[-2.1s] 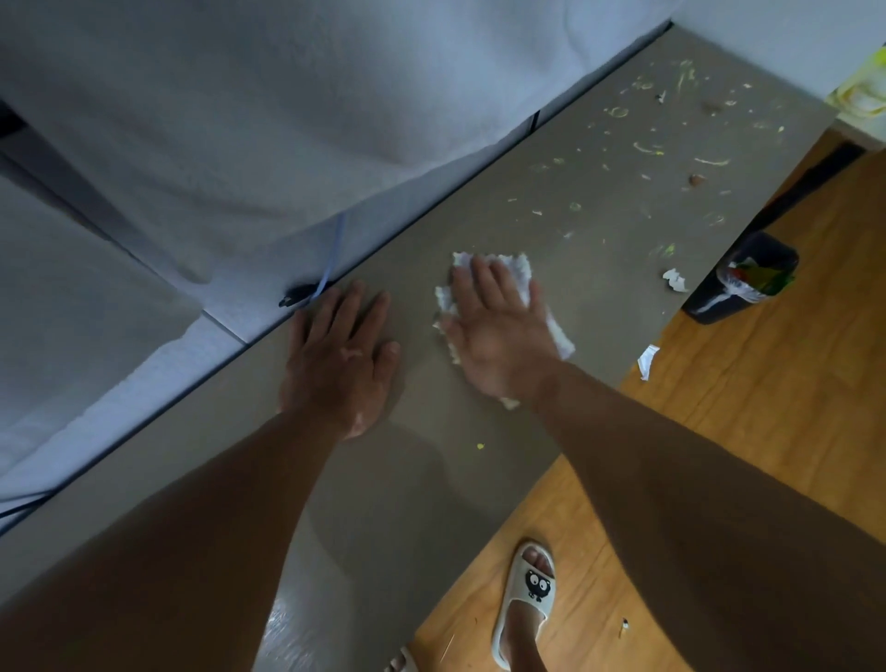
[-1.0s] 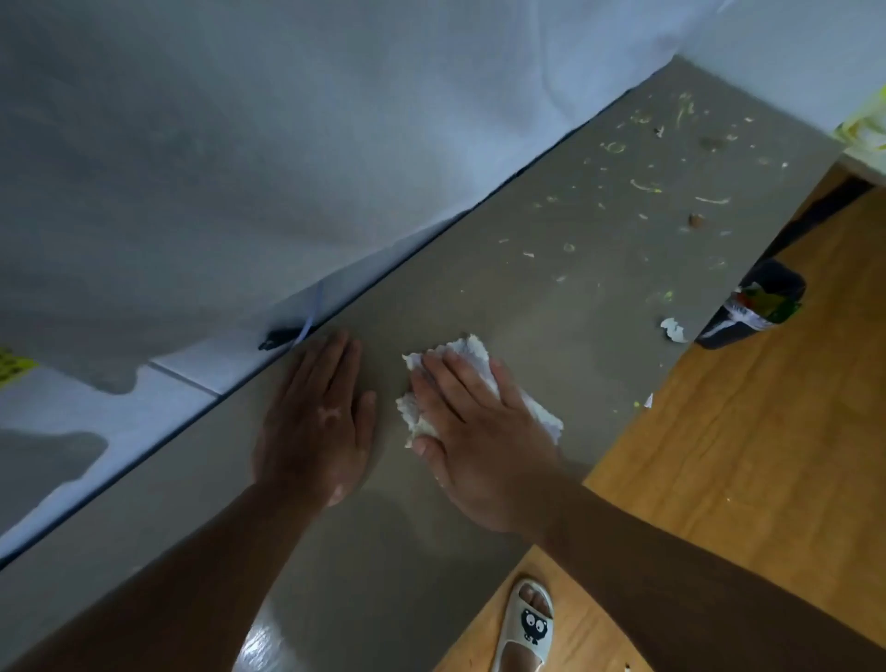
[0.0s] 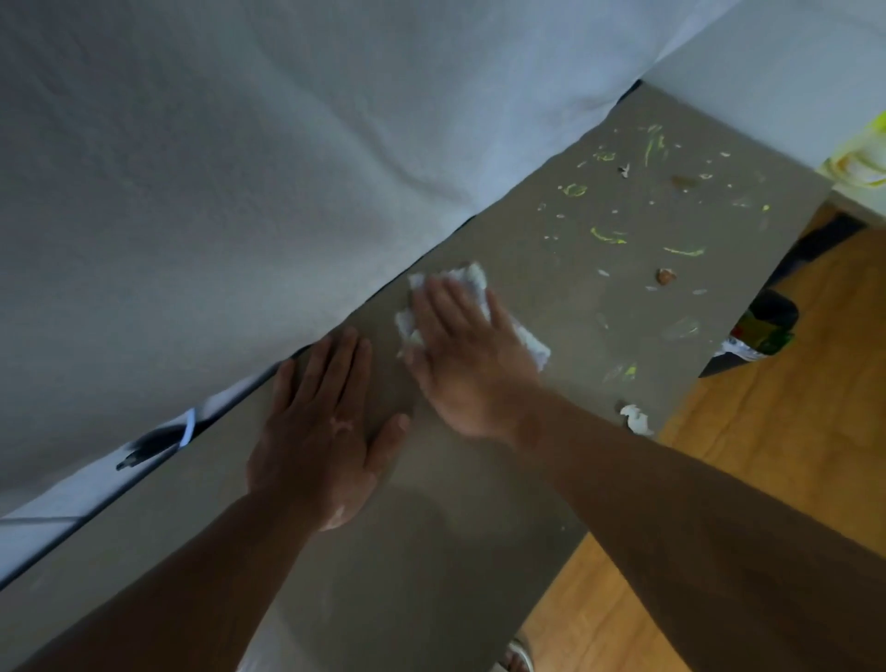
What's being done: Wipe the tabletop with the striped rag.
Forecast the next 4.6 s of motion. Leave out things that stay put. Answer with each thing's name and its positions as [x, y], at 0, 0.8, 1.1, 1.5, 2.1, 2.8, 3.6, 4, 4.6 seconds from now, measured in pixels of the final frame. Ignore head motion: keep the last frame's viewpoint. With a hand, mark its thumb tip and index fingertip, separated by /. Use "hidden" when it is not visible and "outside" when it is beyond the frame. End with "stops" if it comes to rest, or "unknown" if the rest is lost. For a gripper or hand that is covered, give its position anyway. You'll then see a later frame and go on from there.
striped rag: [464, 319] [478, 367] [560, 329] [506, 386] [623, 404] [611, 391] [651, 297] [640, 340] [656, 353]
left hand: [399, 408]/[356, 350] [403, 408]/[357, 347] [398, 409]/[356, 346] [396, 411]/[355, 345] [397, 409]/[351, 347] [476, 348]/[427, 289] [476, 327]/[439, 272] [482, 320]/[440, 267] [484, 320]/[442, 266]
right hand: [415, 342]/[427, 283] [422, 392]/[442, 330] [507, 334]/[528, 280] [446, 389]/[478, 332] [567, 408]/[592, 347] [548, 390]/[585, 333] [600, 284]/[642, 252] [585, 352]/[607, 301] [600, 350]/[631, 304]

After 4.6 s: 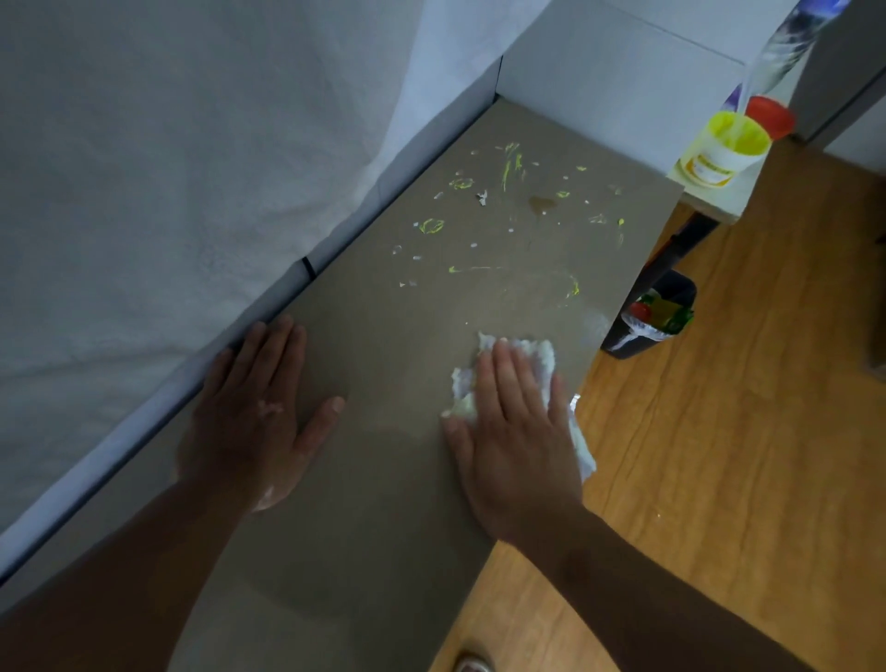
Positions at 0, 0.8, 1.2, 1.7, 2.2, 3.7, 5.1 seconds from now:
striped rag: [515, 402] [428, 417] [454, 298] [448, 311] [474, 211] [478, 194] [588, 262]
left hand: [334, 393]/[291, 332] [330, 397]/[292, 333] [318, 386]/[295, 334] [354, 332]/[320, 291] [375, 309]/[338, 274] [437, 275]/[392, 236] [441, 271]/[392, 227]
right hand: [458, 410]/[490, 349] [364, 435]/[390, 370] [405, 307]/[420, 255] [402, 330]/[407, 277] [430, 217]/[442, 174] [436, 208]/[437, 167] [551, 284]/[549, 238]

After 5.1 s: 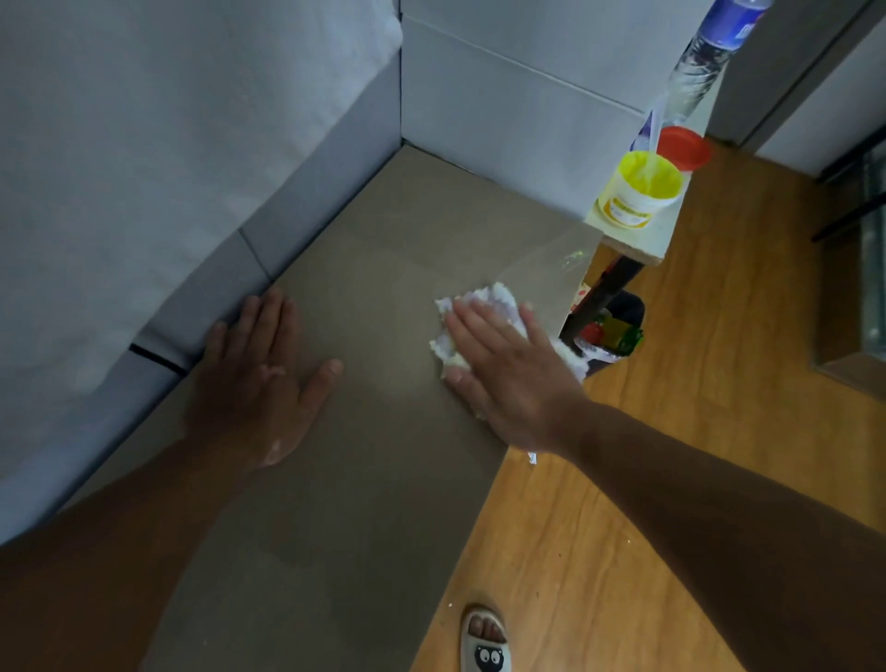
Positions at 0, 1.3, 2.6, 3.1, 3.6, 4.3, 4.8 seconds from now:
striped rag: [498, 334] [507, 340] [357, 583] [485, 384] [540, 269] [683, 474] [769, 630]
left hand: [332, 358]/[282, 304] [325, 364]/[286, 314] [118, 620]/[116, 540] [284, 598]/[271, 533] [403, 433]/[365, 392] [440, 439]/[390, 445] [735, 651]/outside
right hand: [457, 365]/[456, 306] [463, 358]/[495, 309] [313, 653]/[289, 571] [454, 415]/[463, 352] [504, 265]/[522, 228] [701, 394]/[640, 409] [826, 478]/[718, 476]

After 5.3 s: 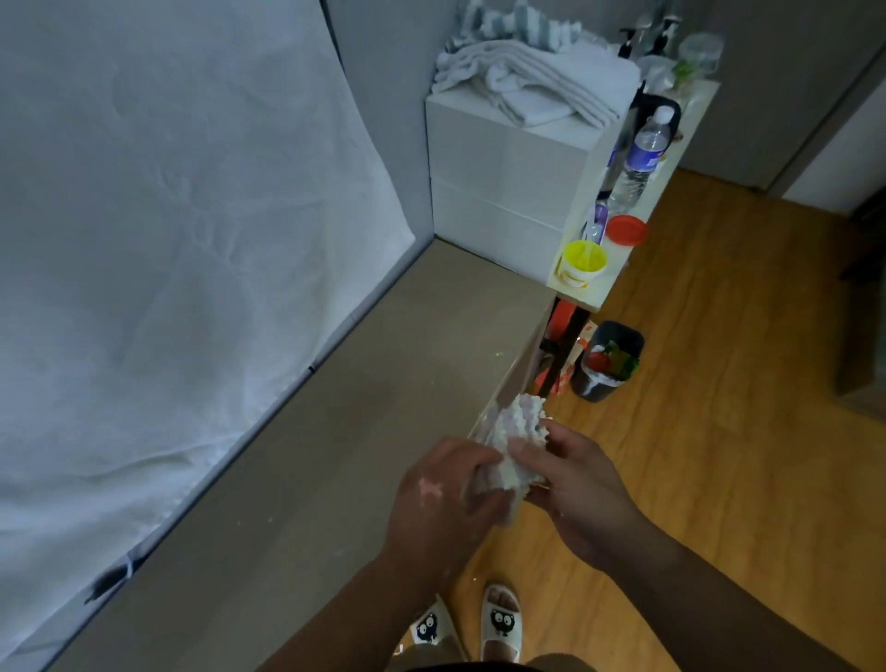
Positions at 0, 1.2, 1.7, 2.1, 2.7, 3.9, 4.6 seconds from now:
striped rag: [511, 449] [537, 387] [566, 352] [517, 328] [490, 361] [386, 457] [259, 500]
left hand: [507, 490]/[497, 461] [491, 354]/[477, 350] [551, 332]/[548, 324] [475, 355]/[484, 347] [447, 399]/[440, 370] [380, 463]/[371, 445] [230, 643]/[201, 638]
right hand: [511, 445]/[499, 425] [533, 357]/[531, 353] [557, 312]/[543, 313] [572, 301]/[559, 306] [526, 357]/[511, 319] [398, 439]/[371, 407] [225, 560]/[225, 504]

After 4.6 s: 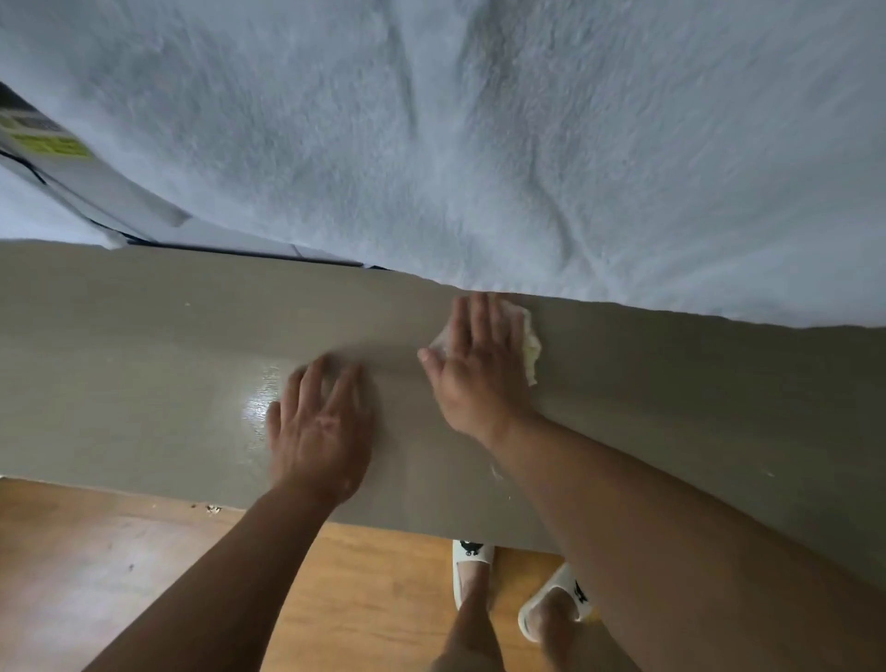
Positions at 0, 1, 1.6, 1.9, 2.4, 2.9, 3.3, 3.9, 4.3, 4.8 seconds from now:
striped rag: [491, 339] [611, 448] [676, 436] outside [627, 496] outside [737, 553] [525, 566] [630, 441] [557, 516]
left hand: [366, 412]/[354, 374] [467, 393]/[467, 358] [571, 412]/[564, 355] [608, 415]/[600, 359] [612, 405]/[616, 363] [618, 416]/[612, 365] [559, 417]/[555, 373] [465, 444]/[461, 401] [460, 517]/[454, 463] [382, 577]/[361, 538]
right hand: [425, 350]/[466, 305] [574, 472]/[590, 414] [631, 444]/[663, 395] [885, 493]/outside [585, 512]/[610, 457] outside [675, 555]/[746, 527] [558, 579]/[537, 559] [664, 442]/[657, 418] [578, 561]/[553, 500]

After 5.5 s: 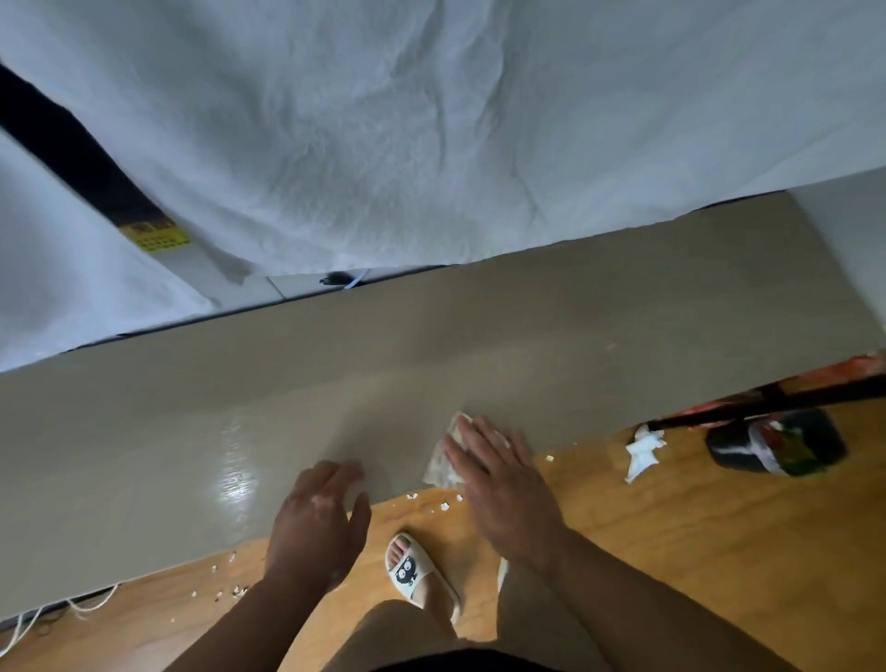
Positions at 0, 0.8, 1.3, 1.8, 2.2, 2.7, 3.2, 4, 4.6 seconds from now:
striped rag: [455, 453] [439, 436] [598, 403] [364, 526] [254, 647] outside outside outside outside
left hand: [359, 497]/[359, 483] [346, 483]/[342, 461] [349, 486]/[344, 461] [287, 525]/[291, 509] outside/[229, 668] outside outside outside outside
right hand: [472, 489]/[452, 437] [460, 470]/[439, 420] [583, 430]/[605, 403] [354, 521]/[339, 494] [210, 631]/[213, 640] outside outside outside outside

